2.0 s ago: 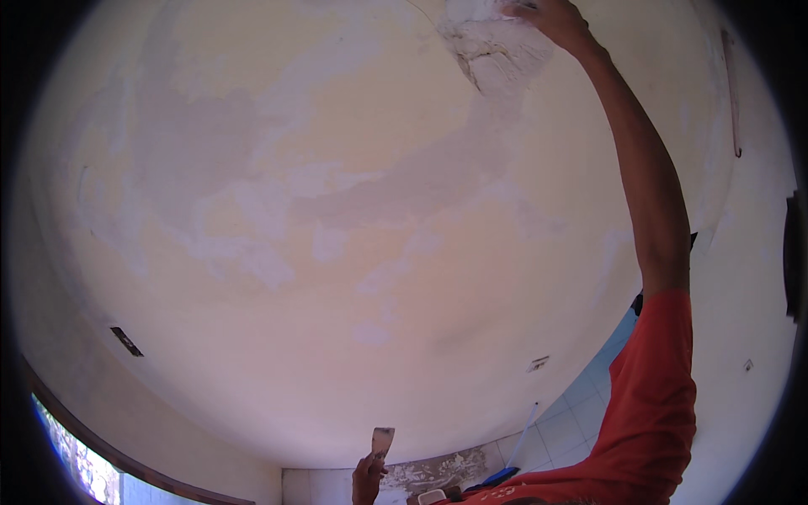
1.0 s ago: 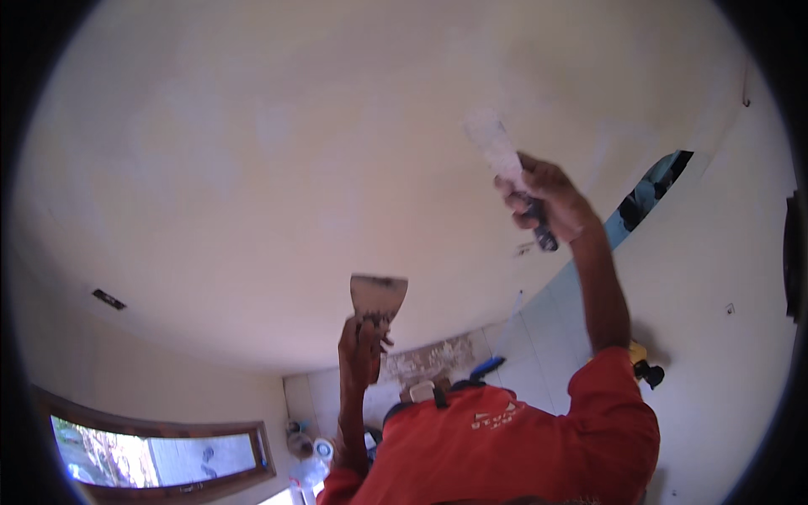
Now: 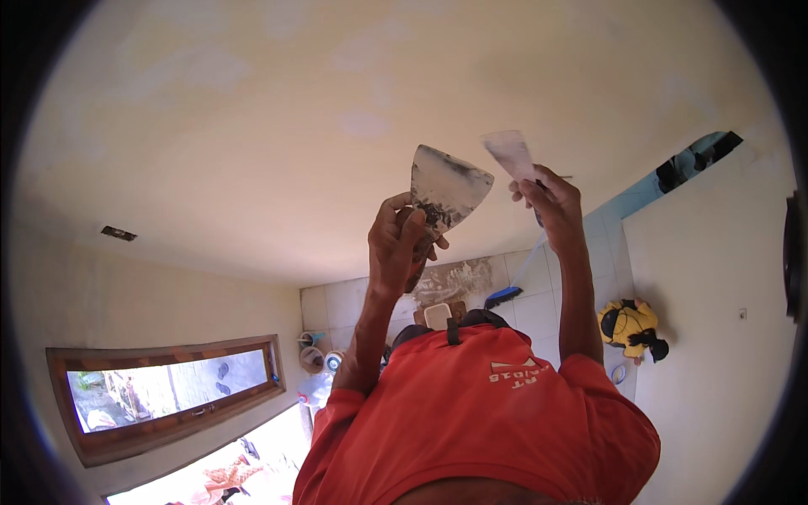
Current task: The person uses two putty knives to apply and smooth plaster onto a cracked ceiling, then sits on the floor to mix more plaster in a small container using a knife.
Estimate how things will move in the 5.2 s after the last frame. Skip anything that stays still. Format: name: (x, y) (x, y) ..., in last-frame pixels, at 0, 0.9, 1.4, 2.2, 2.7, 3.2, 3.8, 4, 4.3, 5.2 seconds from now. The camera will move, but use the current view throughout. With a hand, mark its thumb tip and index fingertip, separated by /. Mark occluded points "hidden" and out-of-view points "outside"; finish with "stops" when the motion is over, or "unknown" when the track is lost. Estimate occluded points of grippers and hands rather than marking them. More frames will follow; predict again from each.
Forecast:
narrow putty knife with black handle: (523, 170) (497, 191) (523, 179) (512, 200) (499, 205) (506, 208) (480, 196) (482, 220) (472, 201) (498, 187)
left hand: (420, 210)/(420, 197) (422, 214)/(429, 204) (422, 220)/(429, 212) (422, 211)/(423, 200) (421, 212)/(426, 207) (427, 212)/(432, 209) (440, 232)/(442, 219) (423, 217)/(426, 210) (432, 226)/(432, 219) (417, 218)/(429, 227)
right hand: (526, 181)/(518, 170) (504, 195)/(485, 181) (527, 187)/(511, 174) (514, 203)/(510, 196) (509, 210)/(508, 197) (512, 211)/(513, 199) (489, 203)/(489, 195) (489, 224)/(489, 218) (482, 202)/(482, 197) (511, 190)/(512, 184)

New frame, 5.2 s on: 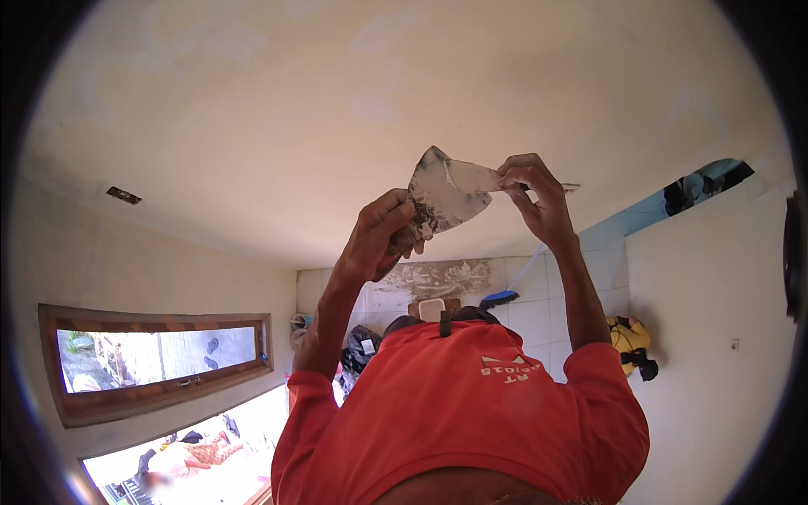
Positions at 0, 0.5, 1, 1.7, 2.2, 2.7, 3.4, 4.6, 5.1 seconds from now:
narrow putty knife with black handle: (495, 182) (524, 188) (506, 199) (530, 196) (649, 38) outside outside (467, 75) (508, 304)
wide putty knife: (433, 208) (425, 197) (444, 186) (406, 208) (406, 246) (410, 248) (399, 263) (397, 269) (392, 298)
left hand: (408, 203)/(420, 214) (405, 201)/(414, 204) (418, 211)/(428, 186) (392, 232)/(396, 224) (398, 259)/(400, 253) (398, 260)/(400, 253) (393, 276)/(393, 273) (386, 284)/(387, 280) (399, 301)/(398, 302)
right hand: (507, 186)/(509, 179) (524, 192)/(525, 185) (512, 207)/(512, 188) (536, 195)/(532, 187) (649, 43)/(634, 3) unknown

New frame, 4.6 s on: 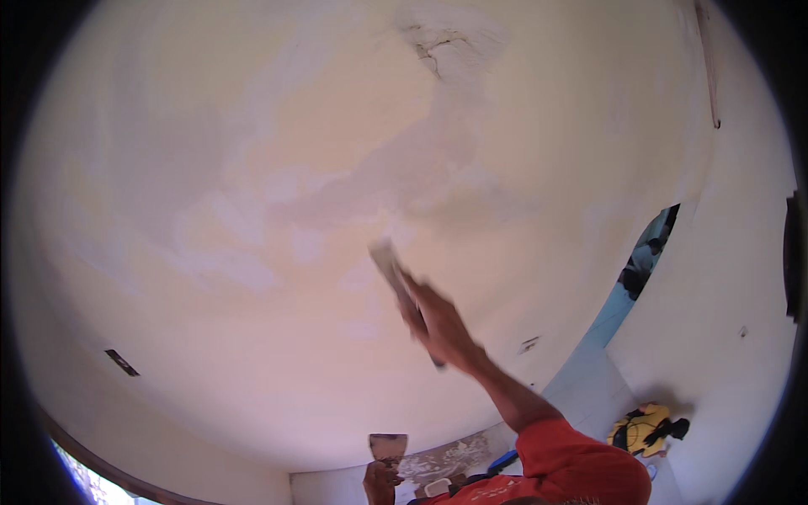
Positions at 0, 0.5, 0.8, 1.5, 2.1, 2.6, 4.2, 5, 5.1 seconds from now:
narrow putty knife with black handle: (407, 297) (503, 459) (489, 481) (454, 480) (418, 473) (411, 471) (404, 472) (418, 461) (418, 461)
wide putty knife: (388, 456) (389, 481) (390, 490) (392, 488) (409, 470) (418, 465) (441, 461) (453, 462) (453, 462)
left hand: (379, 469)/(381, 466) (397, 483)/(396, 484) (401, 495)/(399, 498) (399, 491)/(398, 497) (412, 472)/(408, 470) (414, 475)/(416, 475) (416, 479)/(411, 480) (427, 468)/(416, 468) (427, 468)/(416, 467)
right hand: (397, 311)/(399, 270) (498, 458)/(496, 463) (488, 482)/(492, 484) (454, 483)/(456, 484) (416, 469)/(416, 468) (417, 465)/(419, 466) (443, 475)/(443, 470) (449, 474)/(451, 471) (451, 474)/(453, 471)

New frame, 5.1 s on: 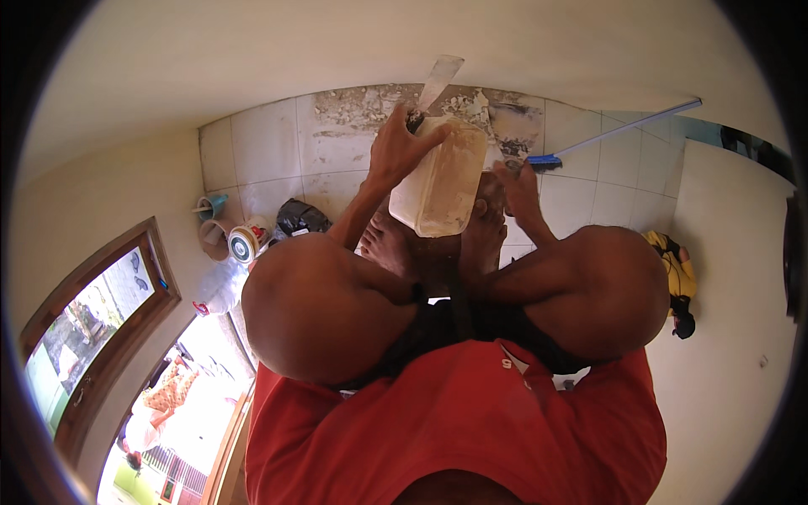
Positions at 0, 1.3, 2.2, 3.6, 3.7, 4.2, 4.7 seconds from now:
narrow putty knife with black handle: (425, 101) (466, 108) (455, 107) (432, 116) (425, 115) (380, 132) (360, 153)
wide putty knife: (513, 141) (467, 181) (462, 185) (464, 220) (464, 219) (459, 199) (460, 202)
left hand: (446, 131)/(412, 119) (469, 135)/(444, 110) (452, 132)/(431, 109) (438, 141)/(419, 129) (434, 139)/(415, 128) (393, 145)/(393, 142) (373, 166)/(376, 161)
right hand: (496, 172)/(500, 165) (487, 214)/(496, 202) (504, 272)/(510, 265) (526, 301)/(531, 302) (517, 285)/(523, 290) (478, 218)/(483, 234) (474, 216)/(480, 229)

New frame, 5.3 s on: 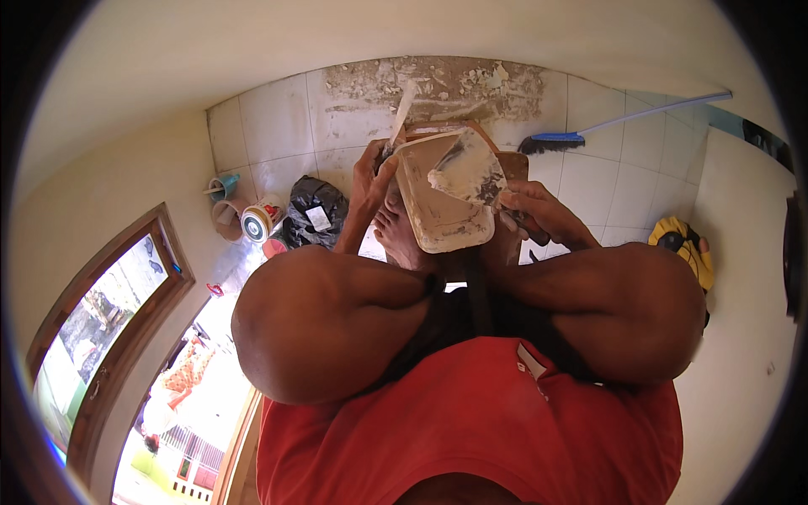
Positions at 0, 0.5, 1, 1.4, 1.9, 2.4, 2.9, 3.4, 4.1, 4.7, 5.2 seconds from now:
narrow putty knife with black handle: (394, 134) (404, 127) (471, 106) (463, 110) (456, 114) (437, 114) (424, 119) (416, 123) (428, 116) (401, 122) (380, 118)
wide putty knife: (480, 182) (538, 87) (577, 73) (572, 89) (562, 95) (539, 88) (562, 79) (536, 96) (508, 86) (526, 91) (505, 135)
left hand: (395, 157)/(392, 144) (388, 135)/(397, 136) (459, 106)/(461, 130) (447, 120)/(444, 147) (431, 133)/(430, 147) (423, 125)/(423, 145) (408, 126)/(405, 144) (399, 129)/(397, 146) (409, 128)/(407, 148) (385, 129)/(389, 145) (391, 137)/(381, 136)
right hand: (505, 196)/(505, 212) (533, 119)/(527, 118) (546, 72)/(546, 51) (547, 75)/(555, 43) (565, 97)/(558, 66) (567, 90)/(545, 58) (583, 80)/(552, 73) (549, 111)/(542, 116) (529, 114)/(514, 74) (556, 109)/(538, 76) (532, 164)/(521, 149)

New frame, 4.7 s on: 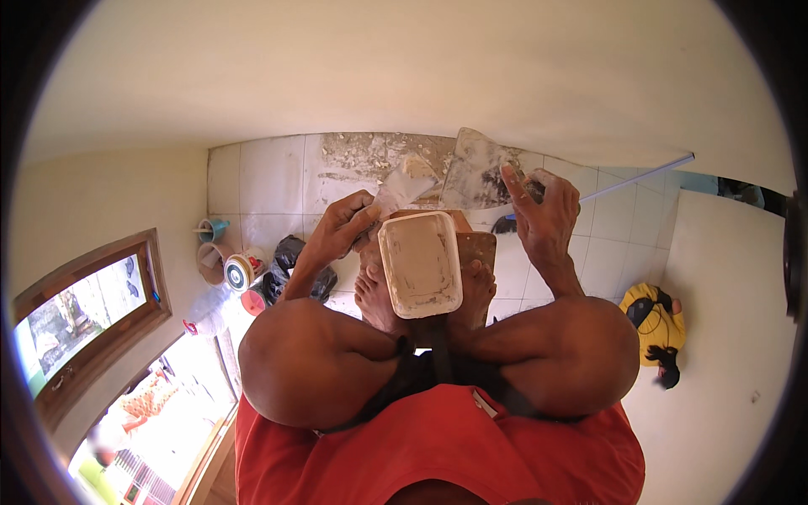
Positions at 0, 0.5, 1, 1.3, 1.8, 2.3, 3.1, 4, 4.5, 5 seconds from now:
narrow putty knife with black handle: (388, 202) (369, 195) (369, 211) stops
wide putty knife: (492, 181) (474, 217) (458, 260) (418, 263) (415, 262) (422, 267) (417, 281) (440, 263) (425, 264) (419, 266)
left hand: (374, 207)/(376, 221) (377, 213)/(369, 211) (379, 227)/(372, 223) (374, 228)/(370, 225) (381, 225)/(376, 225) stops
right hand: (517, 194)/(502, 169) (495, 242)/(488, 229) (478, 261)/(474, 262) (472, 294)/(467, 285) (520, 364)/(507, 354) (524, 362)/(512, 355) (522, 359)/(508, 352) (462, 270)/(443, 249) (448, 271)/(426, 252) (448, 275)/(424, 258)

